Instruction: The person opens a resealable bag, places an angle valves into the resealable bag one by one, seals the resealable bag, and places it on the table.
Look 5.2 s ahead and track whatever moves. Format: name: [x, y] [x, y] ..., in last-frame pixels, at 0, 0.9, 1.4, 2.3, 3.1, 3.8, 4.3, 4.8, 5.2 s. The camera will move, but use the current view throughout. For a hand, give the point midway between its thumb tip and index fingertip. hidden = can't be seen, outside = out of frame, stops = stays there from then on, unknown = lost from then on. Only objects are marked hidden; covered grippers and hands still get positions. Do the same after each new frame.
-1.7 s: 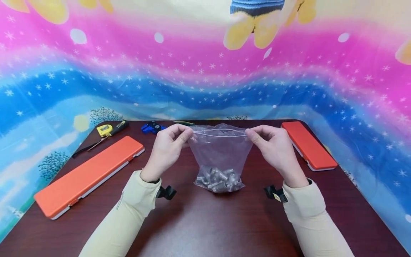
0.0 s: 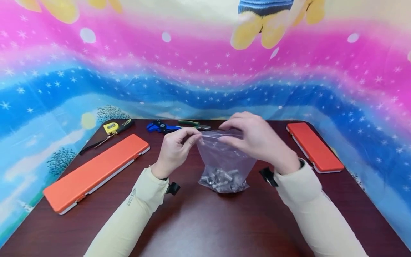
right hand: [218, 136] [205, 142] [209, 142] [221, 142] [234, 144] [247, 146] [256, 143] [218, 140] [199, 142]

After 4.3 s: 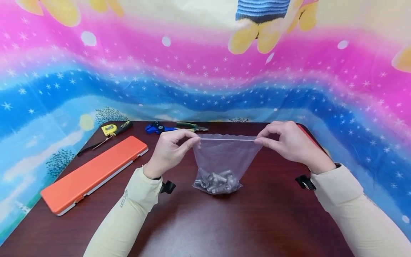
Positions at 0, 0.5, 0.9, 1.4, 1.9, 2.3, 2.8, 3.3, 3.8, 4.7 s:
clear resealable bag of metal angle valves: [222, 163] [220, 164] [219, 164] [219, 164] [220, 164] [220, 164] [221, 166] [220, 190] [215, 180] [214, 180]
left hand: [196, 141] [197, 140] [196, 140] [194, 140] [193, 140] [192, 141] [191, 140] [187, 147] [192, 144] [190, 166]
right hand: [254, 143] [217, 140] [199, 142] [219, 142] [239, 142] [251, 144] [257, 141] [252, 147] [231, 143] [231, 166]

